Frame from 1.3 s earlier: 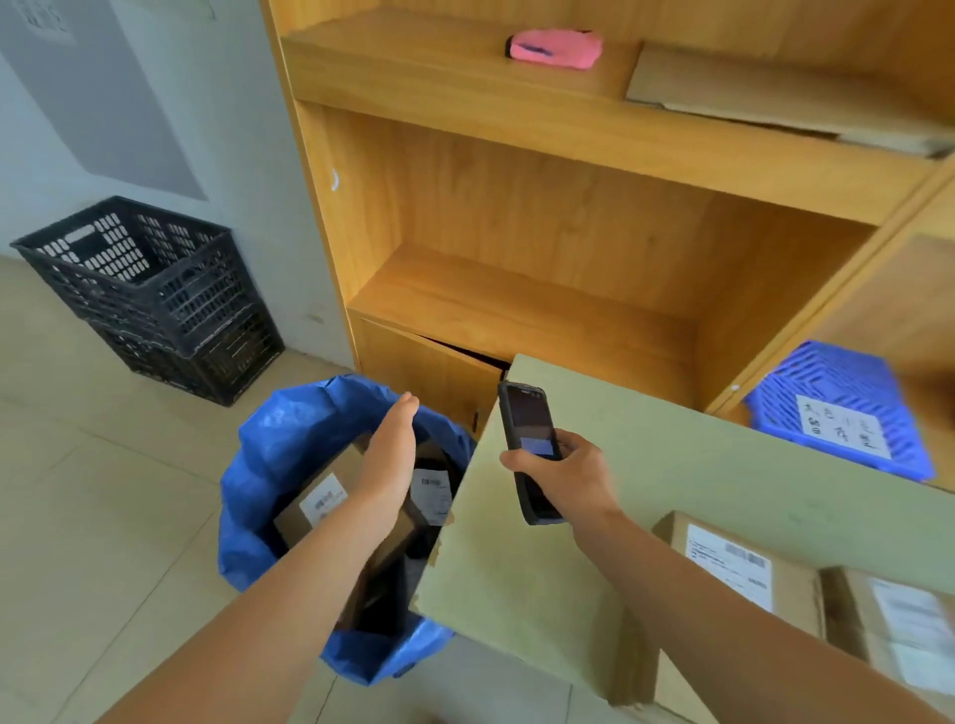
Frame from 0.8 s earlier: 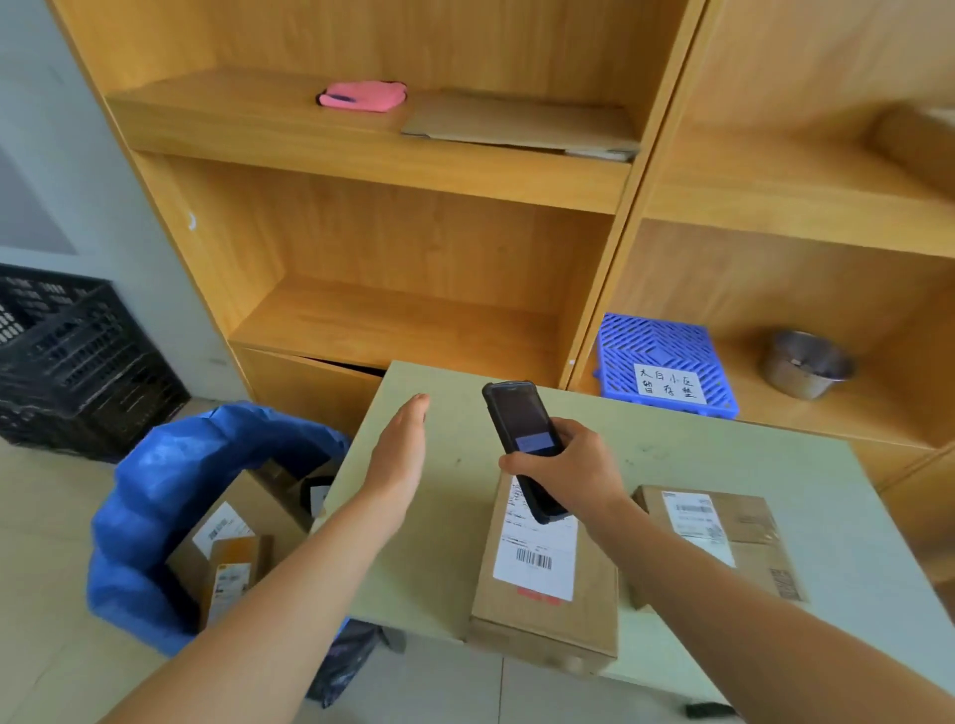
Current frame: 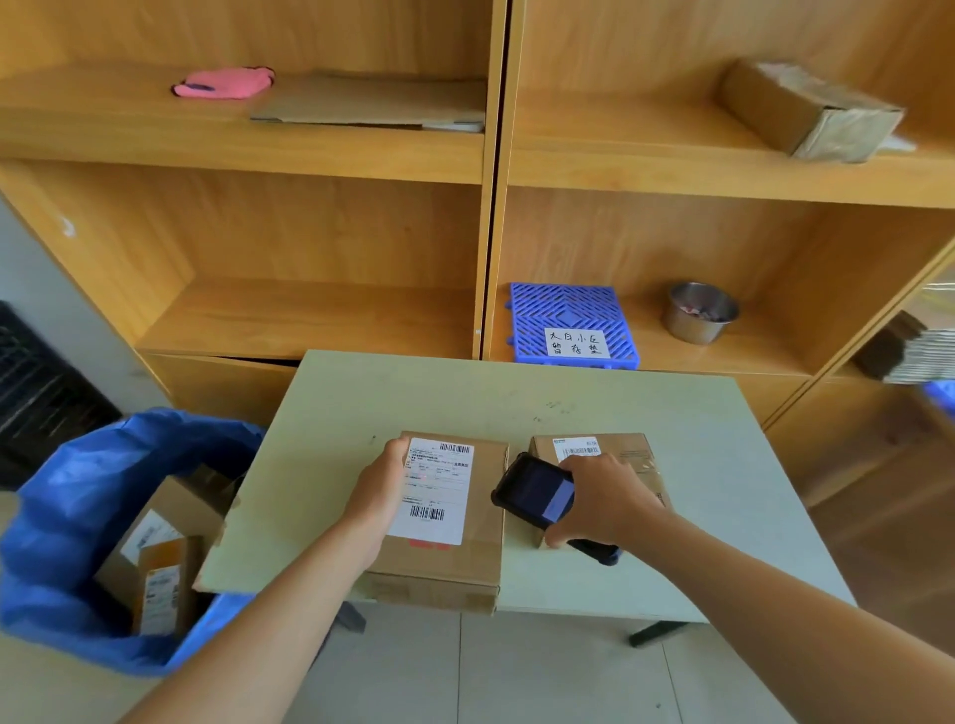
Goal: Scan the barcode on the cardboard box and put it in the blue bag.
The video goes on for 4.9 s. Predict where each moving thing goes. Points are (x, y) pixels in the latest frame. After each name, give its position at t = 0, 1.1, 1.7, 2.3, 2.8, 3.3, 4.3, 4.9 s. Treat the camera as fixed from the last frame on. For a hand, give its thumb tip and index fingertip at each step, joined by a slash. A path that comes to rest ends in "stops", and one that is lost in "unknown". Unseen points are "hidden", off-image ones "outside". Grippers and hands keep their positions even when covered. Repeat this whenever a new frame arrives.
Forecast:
black handheld barcode scanner: (552, 508) (562, 496) (468, 469) (223, 421) (181, 446) (248, 391) (638, 431) (683, 485)
long cardboard box with large white label: (437, 518) (437, 518) (412, 501) (213, 468) (133, 545) (143, 553) stops
left hand: (404, 433)/(424, 459) (402, 436)/(423, 459) (349, 460)/(371, 478) (84, 449)/(97, 463) outside (103, 351)/(110, 356) (534, 373)/(524, 373) (563, 413)/(550, 416)
right hand: (545, 537)/(558, 487) (545, 510)/(567, 485) (445, 470)/(467, 474) (188, 428)/(224, 419) (151, 460)/(186, 434) (219, 405)/(251, 377) (623, 448)/(641, 410) (691, 518)/(692, 466)

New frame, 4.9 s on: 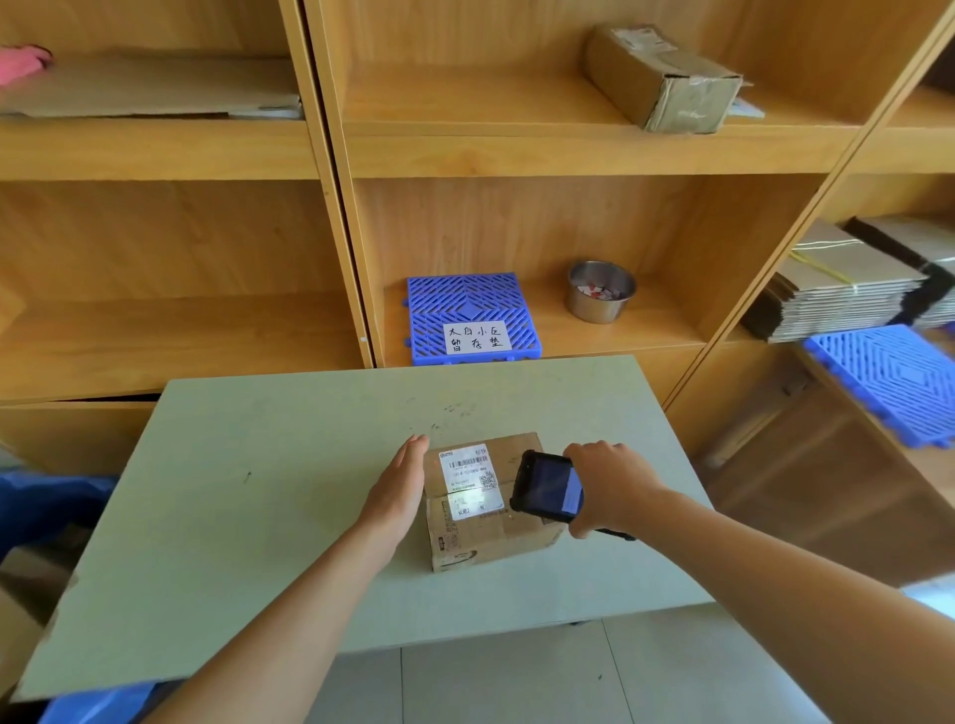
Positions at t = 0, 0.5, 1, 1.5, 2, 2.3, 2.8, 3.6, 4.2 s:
black handheld barcode scanner: (561, 491) (571, 482) (550, 473) (423, 444) (57, 468) outside (43, 486) (362, 434) (454, 475)
small taped cardboard box with QR code: (489, 500) (489, 500) (487, 503) (369, 477) (67, 523) (5, 558) (56, 542) stops
left hand: (421, 436)/(418, 435) (421, 437)/(414, 438) (435, 490)/(444, 494) (288, 481)/(292, 470) outside outside outside (237, 390)/(247, 381) (349, 432)/(351, 428)
right hand: (569, 528)/(571, 468) (580, 514)/(581, 458) (525, 479)/(543, 471) (396, 452)/(421, 431) (6, 486)/(62, 453) outside outside/(50, 480) (334, 441)/(366, 428) (430, 485)/(461, 469)

